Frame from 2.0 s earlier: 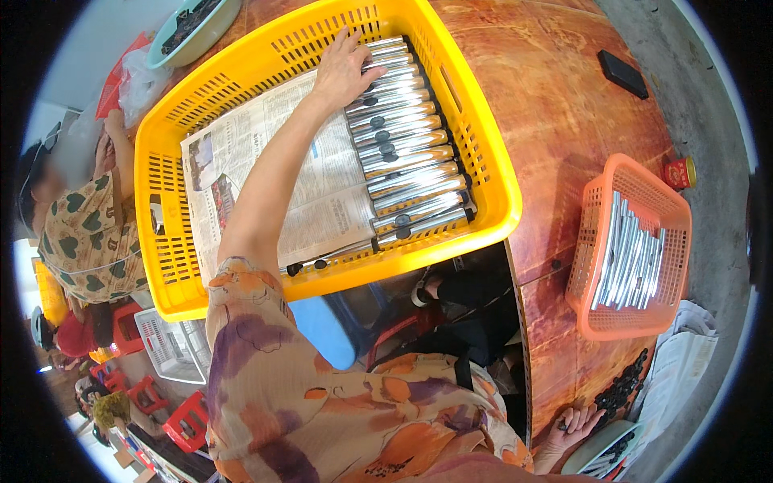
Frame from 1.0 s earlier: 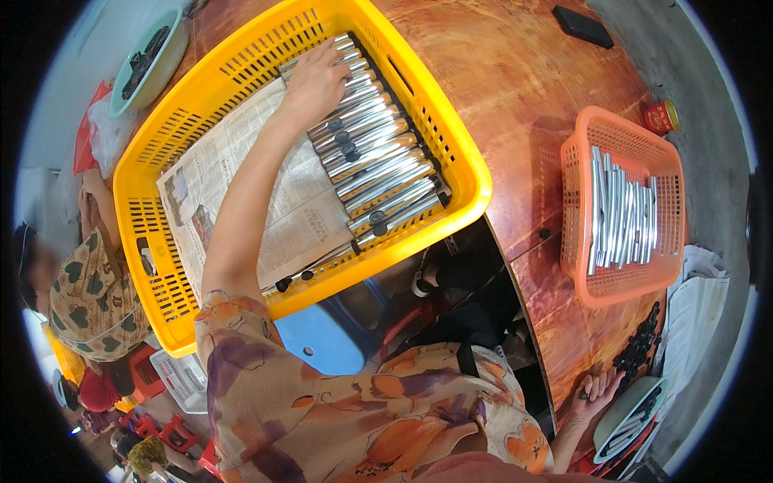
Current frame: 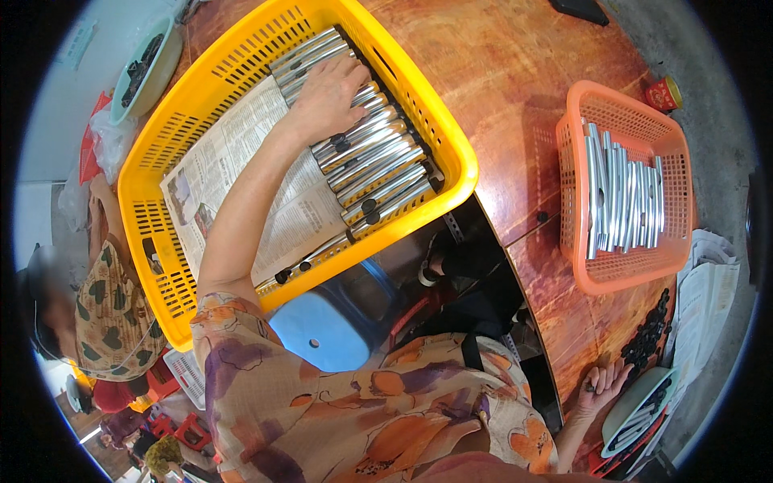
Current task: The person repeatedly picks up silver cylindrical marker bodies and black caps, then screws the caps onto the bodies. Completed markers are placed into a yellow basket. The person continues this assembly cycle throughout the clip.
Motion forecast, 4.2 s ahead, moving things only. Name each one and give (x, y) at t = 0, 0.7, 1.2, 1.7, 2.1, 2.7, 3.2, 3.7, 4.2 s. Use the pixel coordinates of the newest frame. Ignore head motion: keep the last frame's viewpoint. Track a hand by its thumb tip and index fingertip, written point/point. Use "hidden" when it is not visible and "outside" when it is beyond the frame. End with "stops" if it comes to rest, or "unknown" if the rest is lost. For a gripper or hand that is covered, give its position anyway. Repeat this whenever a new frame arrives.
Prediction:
silver tube with black cap: hidden hidden hidden hidden hidden (640, 431) (640, 420) (638, 419) (630, 404)
short steel rod tool: (591, 388) (592, 388) (597, 390) (599, 391) (605, 389) (613, 386) (607, 397) (599, 408) (643, 399)
left hand: (365, 102)/(360, 88) (385, 133)/(388, 109) (406, 167)/(406, 132) (411, 171)/(415, 131) (405, 170)/(404, 135) (376, 137)/(380, 108) (559, 370)/(585, 370) (630, 401)/(639, 387) (621, 379)/(618, 366)
right hand: (630, 365)/(619, 374) (632, 365)/(620, 375) (636, 366)/(624, 367) (637, 363)/(625, 374) (621, 363)/(612, 376) (622, 371)/(604, 385) (629, 400)/(627, 408) (604, 402)/(609, 401) (673, 397)/(652, 403)

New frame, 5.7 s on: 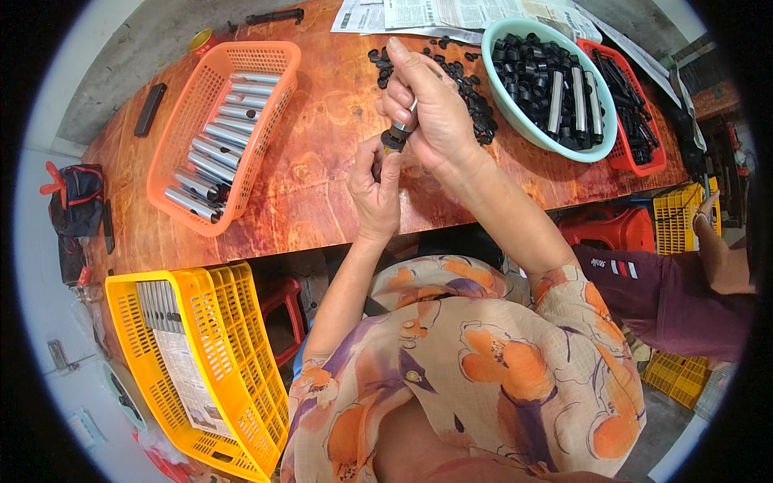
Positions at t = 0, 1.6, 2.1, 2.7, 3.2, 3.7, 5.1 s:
silver tube with black cap: (386, 155) (391, 172) (385, 172) (384, 168) (130, 311) (155, 350) hidden
short steel rod tool: (408, 116) (402, 146) (391, 146) (391, 141) (437, 173) (448, 183) (513, 169)
left hand: (397, 152)/(390, 147) (420, 176)/(398, 174) (403, 166)/(392, 173) (399, 159)/(387, 170) (152, 299)/(153, 299) (161, 346)/(159, 352) (128, 329)/(119, 329)
right hand: (400, 44)/(410, 75) (396, 87)/(427, 120) (376, 89)/(408, 120) (368, 90)/(401, 117) (429, 106)/(435, 133) (449, 118)/(446, 144) (499, 129)/(494, 154)

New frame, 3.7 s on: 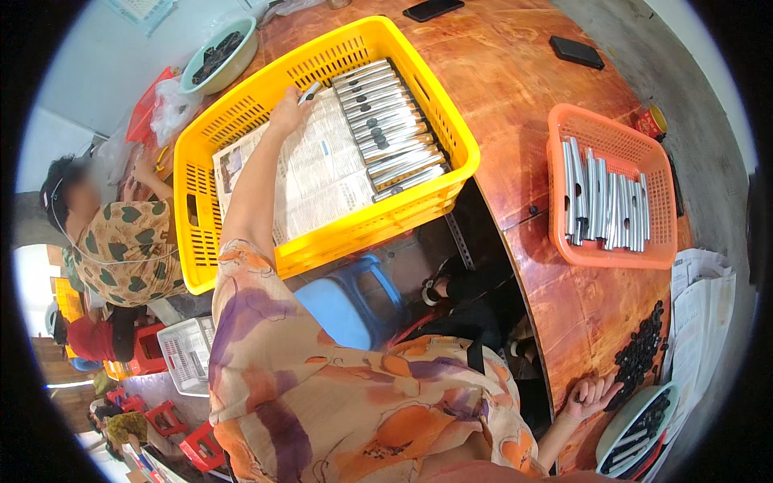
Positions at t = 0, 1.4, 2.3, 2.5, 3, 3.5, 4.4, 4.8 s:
silver tube with black cap: (630, 440) (630, 440) (637, 414) (628, 372) (611, 368) (612, 368) (614, 368) (610, 376)
short steel rod tool: (579, 395) (601, 441) (620, 435) (610, 404) (646, 384) (645, 380) (652, 393) (643, 379)
left hand: (310, 100)/(299, 97) (319, 51)/(314, 37) (635, 414)/(648, 395) (635, 373)/(640, 364) (612, 383)/(605, 367) (613, 383)/(605, 366) (616, 380)/(606, 364) (610, 390)/(606, 375)
right hand: (622, 381)/(609, 389) (624, 424)/(608, 426) (622, 422)/(623, 420) (612, 393)/(614, 389) (678, 376)/(656, 392) (679, 367)/(657, 384) (682, 376)/(666, 380) (670, 364)/(655, 381)

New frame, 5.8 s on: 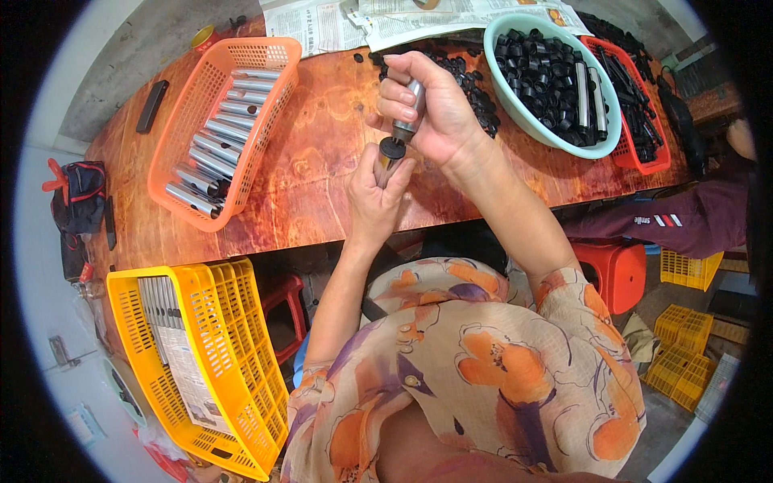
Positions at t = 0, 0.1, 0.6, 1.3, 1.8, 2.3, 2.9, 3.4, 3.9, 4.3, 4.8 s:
silver tube with black cap: (388, 162) (390, 161) (398, 155) (401, 173) (386, 163) (383, 166) (388, 181) (417, 157) (421, 140) (162, 257) (162, 344)
short steel rod tool: (409, 111) (411, 111) (423, 104) (422, 135) (400, 119) (398, 119) (409, 125) (419, 135) (429, 106) (478, 117) (493, 145)
left hand: (411, 158)/(390, 164) (412, 158)/(389, 166) (420, 152)/(394, 153) (417, 161)/(400, 159) (415, 156)/(391, 155) (409, 155)/(387, 151) (418, 182)/(405, 175) (433, 179)/(426, 170) (425, 158)/(411, 163) (175, 277)/(157, 264) (169, 351)/(165, 355)
right hand: (394, 56)/(416, 81) (395, 57)/(416, 83) (395, 56)/(413, 86) (382, 103)/(398, 133) (380, 59)/(400, 95) (367, 70)/(401, 111) (354, 134)/(373, 149) (409, 85)/(437, 112) (418, 56)/(443, 87) (480, 54)/(500, 86) (489, 95)/(508, 124)

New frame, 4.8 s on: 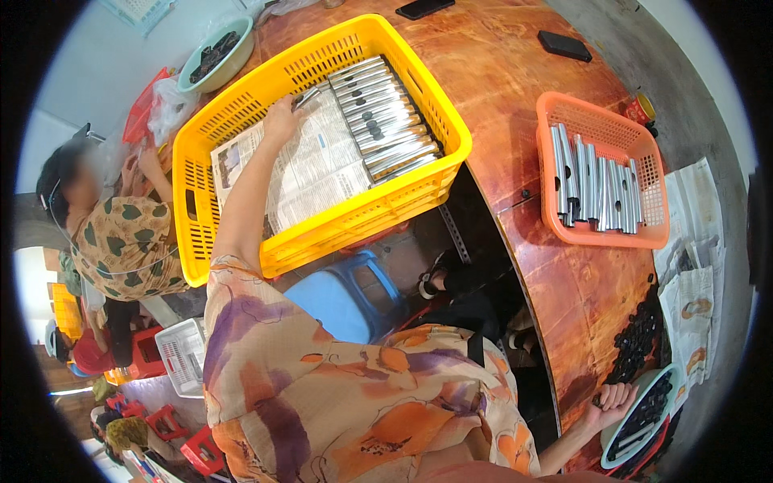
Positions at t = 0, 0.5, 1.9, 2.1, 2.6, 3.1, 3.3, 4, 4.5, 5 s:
silver tube with black cap: hidden hidden (296, 94) (301, 94) (310, 85) (310, 85) (310, 85) (310, 85) hidden hidden
silver tube with black cap: (304, 99) (310, 94) (278, 111) (291, 118) (289, 117) (303, 102) (296, 113) (304, 106) hidden hidden
short steel rod tool: (606, 398) (603, 393) (602, 385) (600, 385) (596, 392) (589, 400) (600, 389) (596, 397) (598, 432) hidden
left hand: (300, 111)/(291, 104) (305, 103)/(303, 93) (283, 91)/(283, 97) (289, 99)/(290, 101) (289, 100)/(281, 109) (293, 98)/(288, 109) (288, 102)/(287, 109) (295, 92)/(299, 93) (296, 69)/(297, 73) (608, 221)/(608, 216)
right hand: (637, 385)/(622, 404) (636, 378)/(622, 395) (636, 369)/(622, 386) (633, 370)/(620, 388) (631, 377)/(616, 393) (630, 380)/(616, 396) (634, 372)/(621, 389) (631, 382)/(616, 400) (628, 414)/(611, 429) (622, 437)/(627, 448)

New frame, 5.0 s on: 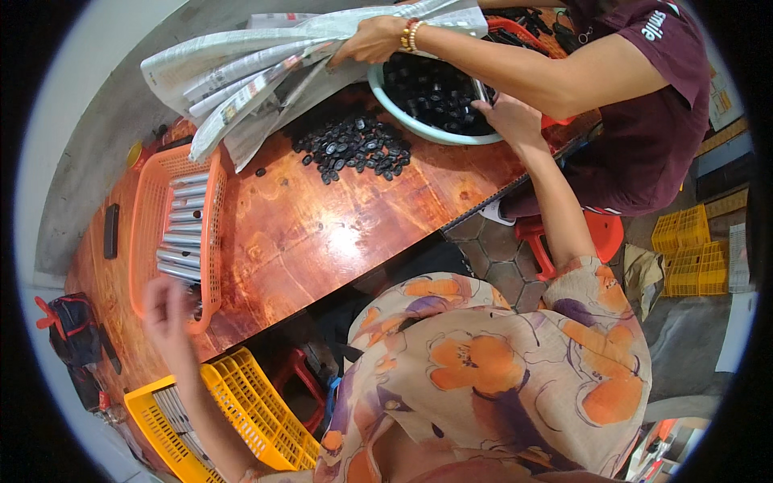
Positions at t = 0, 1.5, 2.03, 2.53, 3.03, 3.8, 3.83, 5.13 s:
silver tube with black cap: (479, 92) (324, 218) (315, 223) (337, 201) (388, 202) (354, 201) (354, 200) (314, 221)
short steel rod tool: hidden (413, 184) (387, 232) (400, 215) (435, 201) (406, 204) (406, 202) (379, 227)
black rectangular block: (111, 231) (111, 231) (111, 231) (111, 231) (109, 243) (125, 151) (147, 130) hidden
left hand: (173, 298)/(172, 295) (302, 206)/(324, 192) (282, 215)/(305, 199) (149, 205)/(159, 198) (120, 256)/(99, 261) (129, 159)/(120, 168) (156, 132)/(140, 140) (302, 211)/(310, 193)
right hand: (476, 101)/(494, 85) (380, 194)/(388, 201) (368, 257)/(366, 245) (386, 227)/(387, 233) (443, 207)/(428, 211) (411, 212)/(406, 226) (409, 212)/(406, 229) (372, 251)/(364, 248)

